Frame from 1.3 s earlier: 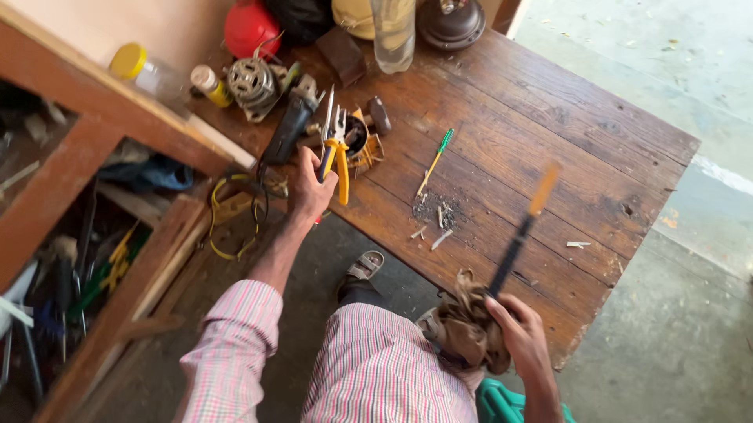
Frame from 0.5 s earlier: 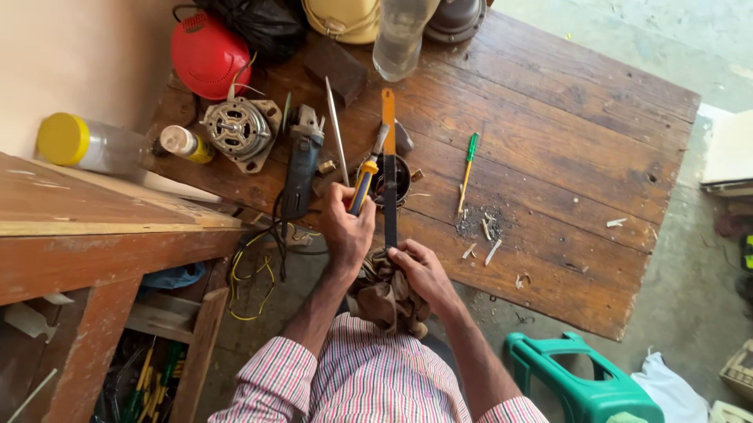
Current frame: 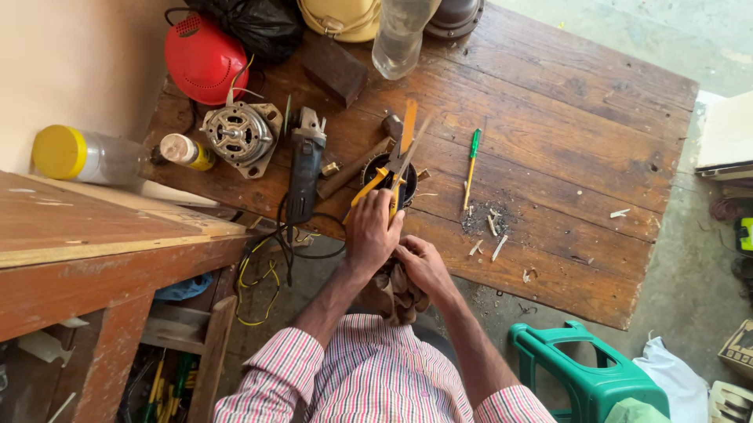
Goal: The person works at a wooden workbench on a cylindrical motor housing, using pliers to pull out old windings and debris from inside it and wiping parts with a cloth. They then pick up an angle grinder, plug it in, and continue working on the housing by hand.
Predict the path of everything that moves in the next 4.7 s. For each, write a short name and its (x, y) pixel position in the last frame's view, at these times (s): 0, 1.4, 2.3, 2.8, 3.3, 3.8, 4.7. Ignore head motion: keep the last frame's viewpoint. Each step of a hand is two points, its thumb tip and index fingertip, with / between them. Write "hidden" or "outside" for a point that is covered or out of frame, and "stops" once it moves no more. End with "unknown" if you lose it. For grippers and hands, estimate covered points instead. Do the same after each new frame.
red-handled screwdriver: (398, 179) (384, 168) stops
brown cloth rag: (394, 294) (447, 370) (454, 208) (490, 218) (676, 308) (511, 216) (475, 156)
green-handled thin screwdriver: (471, 169) (473, 160) (359, 222) (345, 241) (339, 245) (352, 264) (386, 265)
left hand: (401, 211)/(391, 201) (480, 172)/(470, 166) (366, 235)/(359, 236) (344, 254)/(341, 252) (352, 258)/(347, 257) (369, 269)/(363, 271) (392, 288)/(385, 285)
right hand: (394, 245)/(390, 250) (502, 352)/(457, 326) (412, 226)/(430, 201) (457, 224)/(467, 205) (696, 304)/(710, 288) (484, 242)/(492, 220) (448, 180)/(462, 150)

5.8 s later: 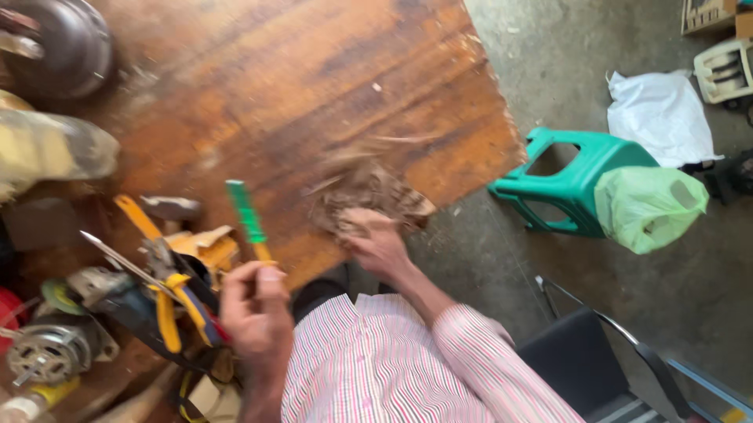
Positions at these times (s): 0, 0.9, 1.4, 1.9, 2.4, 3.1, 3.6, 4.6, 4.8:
brown cloth rag: (368, 200) (522, 177) (631, 67) (465, 226) (445, 182) (290, 88) (304, 259) (360, 298) (394, 252)
green-handled thin screwdriver: (260, 247) (298, 310) (290, 325) (331, 291) (397, 214) (348, 340) (364, 406) (332, 271) (363, 273)
left hand: (270, 273)/(268, 269) (319, 328)/(311, 318) (310, 346)/(308, 338) (339, 313)/(340, 296) (402, 237)/(408, 235) (353, 347)/(354, 348) (371, 408)/(376, 406) (343, 286)/(350, 276) (377, 263)/(385, 256)
right hand: (344, 243)/(334, 230) (517, 156)/(509, 130) (642, 102)/(652, 69) (487, 210)/(463, 195) (465, 160)/(446, 153) (274, 91)/(276, 61) (311, 287)/(299, 267) (362, 326)/(340, 301) (398, 253)/(381, 236)

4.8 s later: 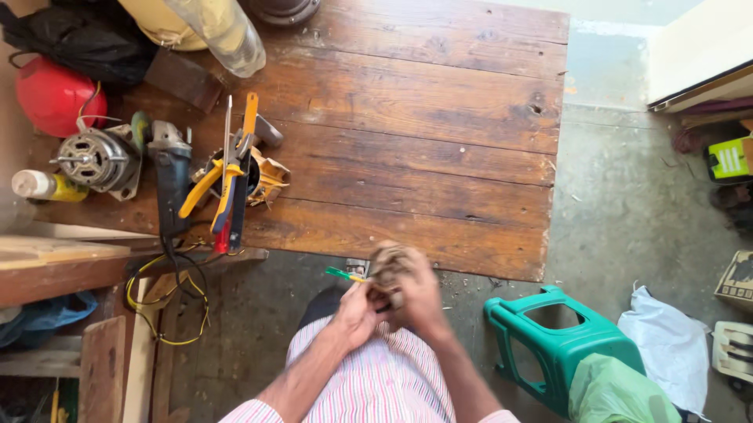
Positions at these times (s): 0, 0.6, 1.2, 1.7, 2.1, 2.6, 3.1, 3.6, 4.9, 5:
yellow-handled pliers: (226, 173) (226, 173) (226, 173) (226, 173) (226, 173) (226, 173) (226, 173) (226, 173) (251, 178) (252, 176)
red-handled screwdriver: (225, 173) (225, 173) (225, 173) (225, 173) (225, 173) (225, 173) (225, 173) (225, 173) (251, 166) (253, 164)
orange and black hacksaw blade: (244, 169) (244, 169) (244, 169) (244, 169) (244, 169) (244, 169) (244, 169) (244, 169) (260, 169) (261, 167)
brown cloth rag: (392, 276) (481, 296) (382, 192) (421, 194) (353, 217) (446, 220) (436, 235) (436, 178) (370, 96) (370, 96)
green-handled thin screwdriver: (354, 277) (323, 150) (285, 130) stops
left hand: (372, 276)/(381, 276) (330, 161)/(322, 160) (387, 169)/(397, 168) (408, 201)/(425, 191) (354, 191)/(362, 184) (563, 354)/(576, 315) (511, 368)/(531, 338) (343, 281)/(342, 260) (269, 188)/(246, 174) (268, 188)/(246, 176)
right hand: (396, 276)/(392, 255) (495, 283)/(502, 273) (401, 220)/(418, 202) (444, 179)/(438, 182) (371, 253)/(370, 226) (445, 227)/(460, 213) (435, 231)/(450, 223) (434, 182)/(458, 165) (393, 238)/(390, 234) (399, 241)/(395, 238)

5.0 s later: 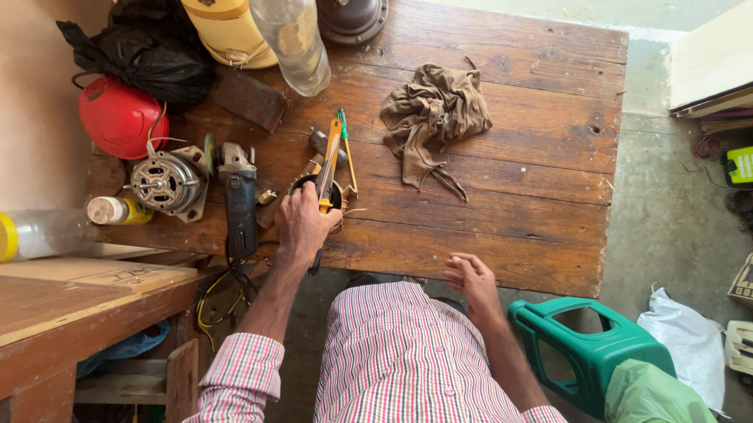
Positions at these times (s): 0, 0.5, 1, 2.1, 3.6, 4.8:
yellow-handled pliers: (319, 197) (316, 206) (316, 202) (321, 202) (325, 170) (380, 140)
red-handled screwdriver: (321, 186) hidden hidden (274, 260) (391, 305) (406, 139)
orange and black hacksaw blade: (326, 188) (323, 185) (318, 190) (323, 186) (320, 145) (373, 125)
left hand: (334, 209)/(313, 197) (330, 204)/(308, 193) (330, 200)/(299, 170) (337, 200)/(309, 178) (338, 173)/(309, 152) (389, 119)/(370, 106)
right hand: (459, 259)/(453, 255) (485, 270)/(476, 267) (436, 269)/(429, 267) (277, 260)/(274, 259) (406, 315)/(405, 327) (420, 161)/(421, 147)

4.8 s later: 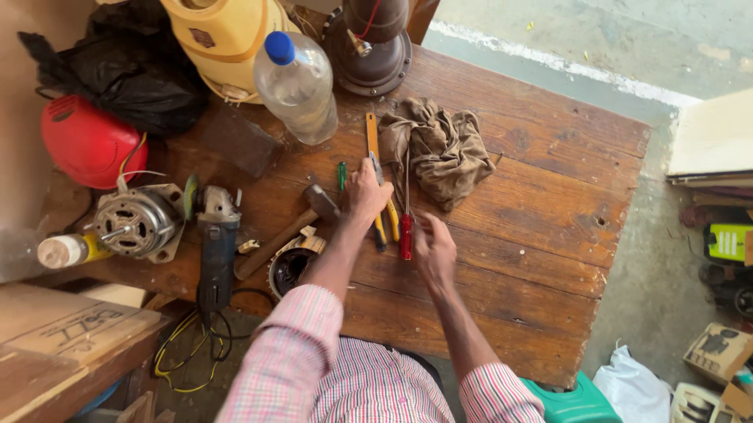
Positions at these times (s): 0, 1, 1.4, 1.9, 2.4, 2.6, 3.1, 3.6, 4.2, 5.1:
yellow-handled pliers: (380, 197) (378, 194) (378, 194) (378, 194) (378, 194) (378, 194) (378, 194) (378, 194) (430, 293) (500, 414)
cylindrical finned motor housing: (298, 268) (334, 277) (439, 320) (460, 332) (460, 332) (460, 332) (460, 332) (460, 332) (460, 332) (452, 307)
left hand: (393, 178)/(375, 159) (342, 297)/(320, 245) (431, 340)/(446, 285) outside outside outside outside/(555, 389) (399, 203)/(356, 187) (436, 313)/(420, 297) (461, 304)/(456, 300)
right hand: (419, 228)/(422, 211) (517, 417)/(514, 403) outside/(497, 411) (481, 415)/(480, 405) (484, 391)/(479, 382) (494, 403)/(486, 391) (489, 382)/(499, 356) outside (487, 414)/(485, 404) (480, 414)/(478, 416)

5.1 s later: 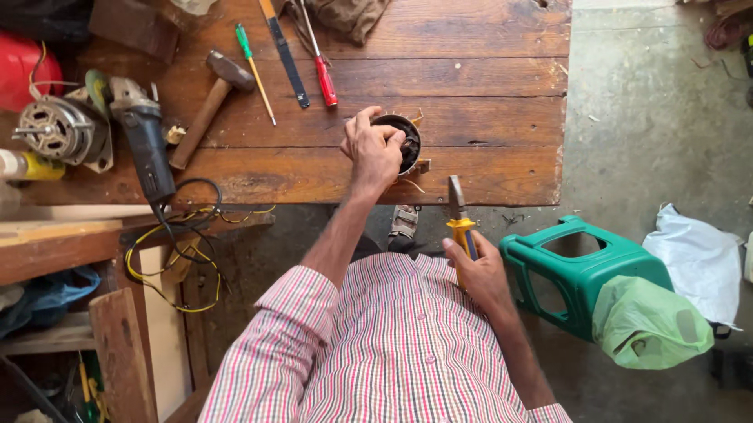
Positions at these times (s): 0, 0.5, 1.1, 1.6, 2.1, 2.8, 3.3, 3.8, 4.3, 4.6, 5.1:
yellow-handled pliers: (462, 229) (420, 200) (417, 190) (410, 187) (408, 180) stops
left hand: (401, 137)/(398, 137) (388, 140)/(389, 141) (387, 154)/(387, 145) (381, 147)/(379, 140) (385, 149)/(383, 144) (388, 151)/(385, 142) (387, 157)/(385, 147) (388, 158)/(384, 147) (387, 160)/(386, 147) (386, 163)/(386, 148) (388, 155)/(384, 144)
right hand: (448, 242)/(452, 250) (424, 213)/(413, 209) (418, 205)/(413, 205) (407, 200)/(405, 207) (408, 191)/(400, 198) (408, 182)/(396, 193) (399, 188)/(397, 194) (393, 187)/(393, 201) (405, 185)/(401, 200) (400, 193)/(402, 204) (402, 191)/(399, 205)

